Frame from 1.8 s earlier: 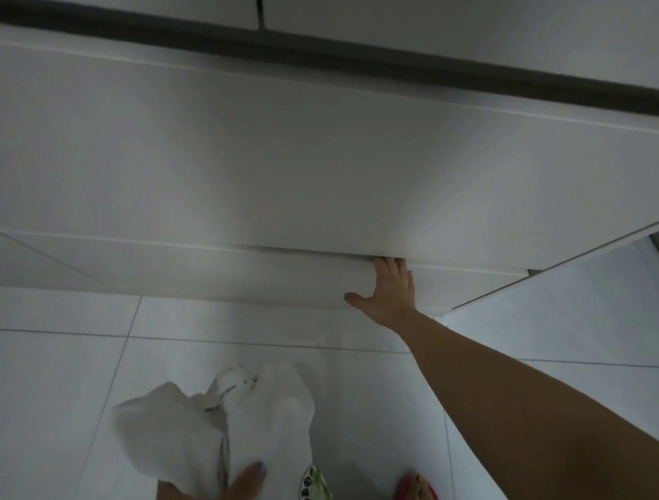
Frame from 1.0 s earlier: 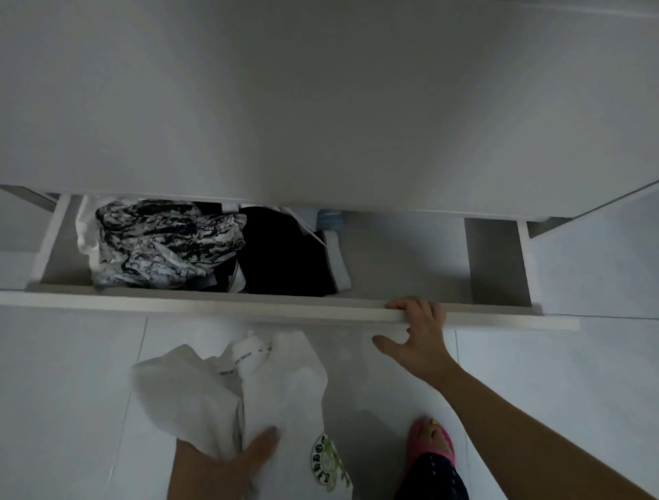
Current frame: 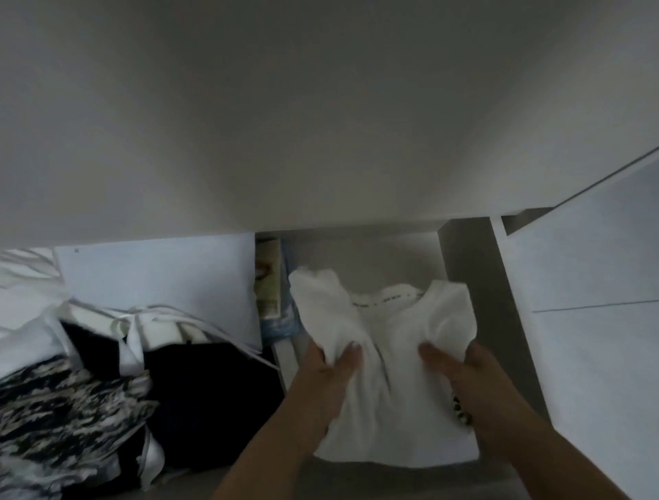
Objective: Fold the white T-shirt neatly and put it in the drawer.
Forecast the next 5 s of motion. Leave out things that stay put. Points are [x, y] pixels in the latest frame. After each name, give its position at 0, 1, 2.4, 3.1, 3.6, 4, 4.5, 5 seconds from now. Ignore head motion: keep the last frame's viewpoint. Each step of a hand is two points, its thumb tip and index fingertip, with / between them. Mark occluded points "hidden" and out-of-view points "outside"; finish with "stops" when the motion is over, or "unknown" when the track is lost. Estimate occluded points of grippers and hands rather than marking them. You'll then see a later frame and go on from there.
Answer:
white T-shirt with green print: [389, 373] [384, 297] [391, 311] [392, 309] [389, 293] stops
wide white drawer: [242, 366] [242, 366] [242, 366] [242, 366] [242, 366] [242, 366] [242, 366] [263, 342]
left hand: [357, 339]/[346, 326] [330, 246]/[319, 256] [393, 310]/[363, 246] [390, 318]/[360, 276] [395, 344]/[367, 313] [395, 338]/[372, 302] [298, 429]/[292, 413] [206, 466]/[184, 480]
right hand: [414, 346]/[418, 339] [432, 237]/[438, 234] [394, 278]/[402, 246] [400, 303]/[420, 270] [400, 347]/[402, 315] [403, 330]/[406, 298] [416, 443]/[411, 420] [425, 434]/[427, 431]

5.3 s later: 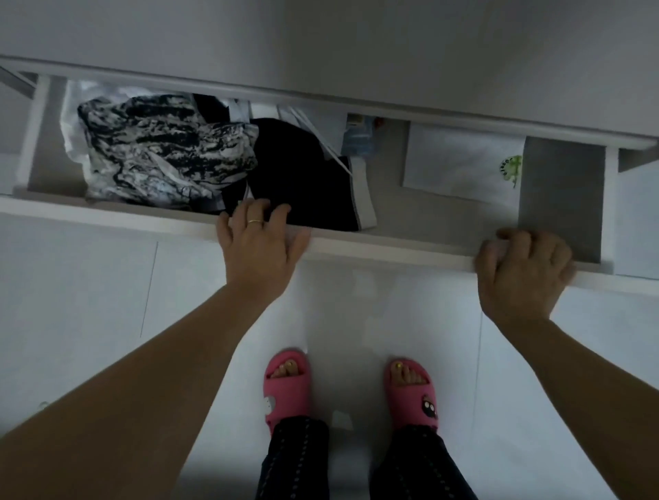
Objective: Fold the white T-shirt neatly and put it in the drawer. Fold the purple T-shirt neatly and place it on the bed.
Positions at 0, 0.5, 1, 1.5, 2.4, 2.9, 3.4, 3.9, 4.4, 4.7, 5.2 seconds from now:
wide white drawer: [314, 201] [316, 165] [215, 171] [215, 171] hidden hidden hidden hidden hidden hidden hidden
left hand: [303, 228]/[278, 216] [209, 322]/[188, 300] [40, 464]/[47, 428] unknown
right hand: [495, 240]/[506, 243] [410, 205]/[416, 171] [226, 311]/[225, 281] unknown

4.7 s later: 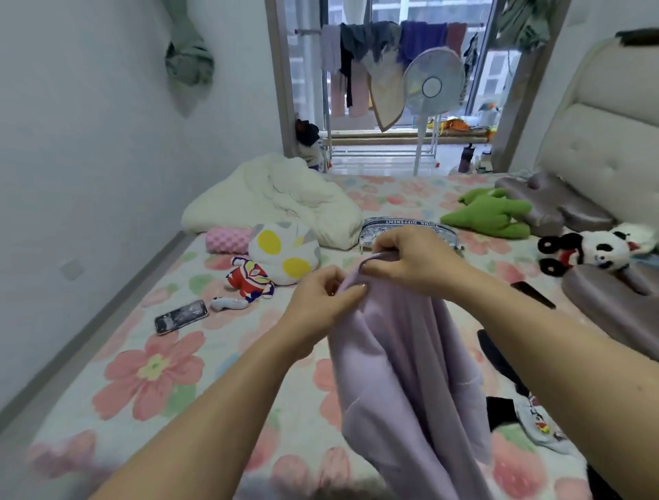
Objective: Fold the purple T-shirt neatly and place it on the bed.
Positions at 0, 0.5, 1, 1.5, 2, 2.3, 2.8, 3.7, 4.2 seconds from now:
purple T-shirt: [407, 381] [213, 317] [276, 296] [349, 285] [361, 277] [347, 265] [342, 262] [343, 309] [323, 297]
left hand: [369, 287]/[355, 293] [191, 238]/[157, 242] [258, 191]/[289, 215] [333, 264]/[336, 252] [276, 242]/[295, 241] [255, 197]/[273, 199] [261, 173]/[259, 184] [262, 225]/[264, 218] [255, 245]/[251, 247]
right hand: [356, 264]/[381, 269] [327, 256]/[334, 245] [256, 216]/[272, 223] [343, 174]/[335, 174] [415, 168]/[439, 171] [462, 162]/[468, 187] [449, 191]/[447, 208] [391, 244]/[398, 216] [417, 211]/[407, 215]

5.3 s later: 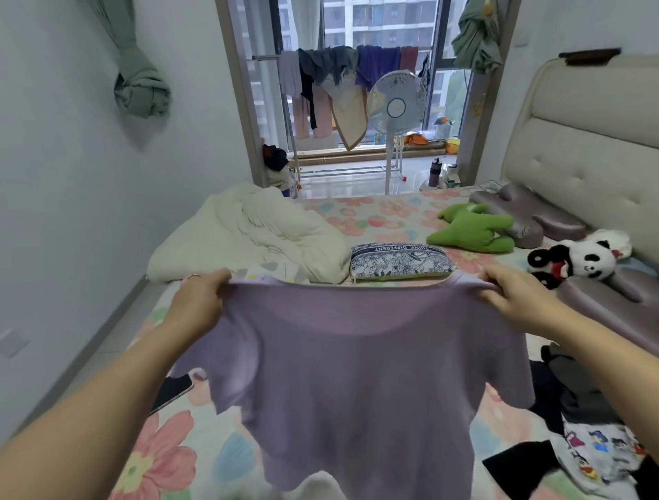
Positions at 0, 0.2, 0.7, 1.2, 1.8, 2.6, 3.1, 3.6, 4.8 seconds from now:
purple T-shirt: [360, 387] [363, 380] [346, 386] [329, 376] [338, 451] [338, 452] [332, 450] [306, 440] [294, 468]
left hand: [221, 285]/[222, 293] [223, 282]/[209, 292] [231, 299]/[210, 311] [221, 315]/[206, 313] [271, 434]/[255, 419] outside [288, 423]/[274, 404] [261, 423]/[242, 424] outside
right hand: [474, 291]/[481, 293] [475, 282]/[491, 283] [464, 288]/[463, 296] [431, 299]/[445, 303] [382, 417]/[390, 397] outside [297, 398]/[296, 387] [250, 359]/[250, 358] [238, 411]/[235, 407]

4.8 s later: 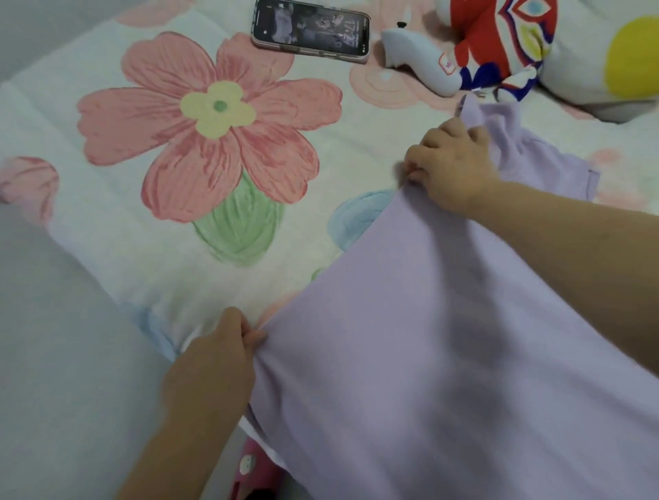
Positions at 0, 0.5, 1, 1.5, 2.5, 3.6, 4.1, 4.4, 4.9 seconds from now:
purple T-shirt: [474, 350] [487, 352] [513, 344] [557, 348] [598, 394] [543, 377] [540, 369] [521, 362] [492, 353]
left hand: [255, 310]/[242, 331] [454, 329]/[439, 290] [532, 156]/[528, 125] [622, 213]/[625, 169] outside [483, 422]/[504, 382] [301, 332]/[280, 327] unknown
right hand: [414, 165]/[410, 154] [549, 353]/[560, 317] outside outside outside [550, 493]/[569, 448] outside unknown

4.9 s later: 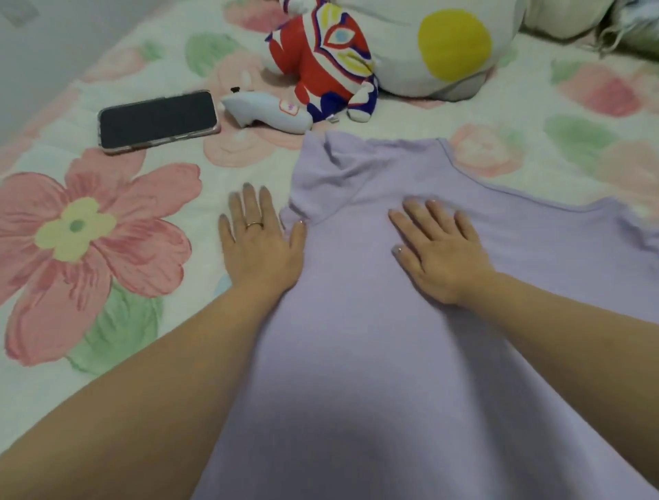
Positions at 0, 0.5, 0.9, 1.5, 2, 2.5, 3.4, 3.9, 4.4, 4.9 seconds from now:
purple T-shirt: [432, 361] [423, 319] [420, 324] [413, 311] [406, 312] [492, 352] [508, 397] [517, 403] [517, 378] [522, 386]
left hand: [300, 221]/[262, 184] [344, 145]/[324, 151] [344, 156]/[304, 131] [353, 289]/[323, 246] [286, 376]/[221, 390] outside/[309, 467] [414, 444]/[399, 388] [414, 441]/[396, 383] [417, 440]/[399, 375] [416, 437]/[405, 379]
right hand: [395, 241]/[394, 204] [356, 131]/[358, 128] [377, 131]/[383, 131] [323, 221]/[315, 195] [311, 182]/[277, 150] [442, 159]/[432, 150] [552, 228]/[560, 202] [487, 211]/[512, 177] [517, 192]/[535, 184] [447, 245]/[470, 208]

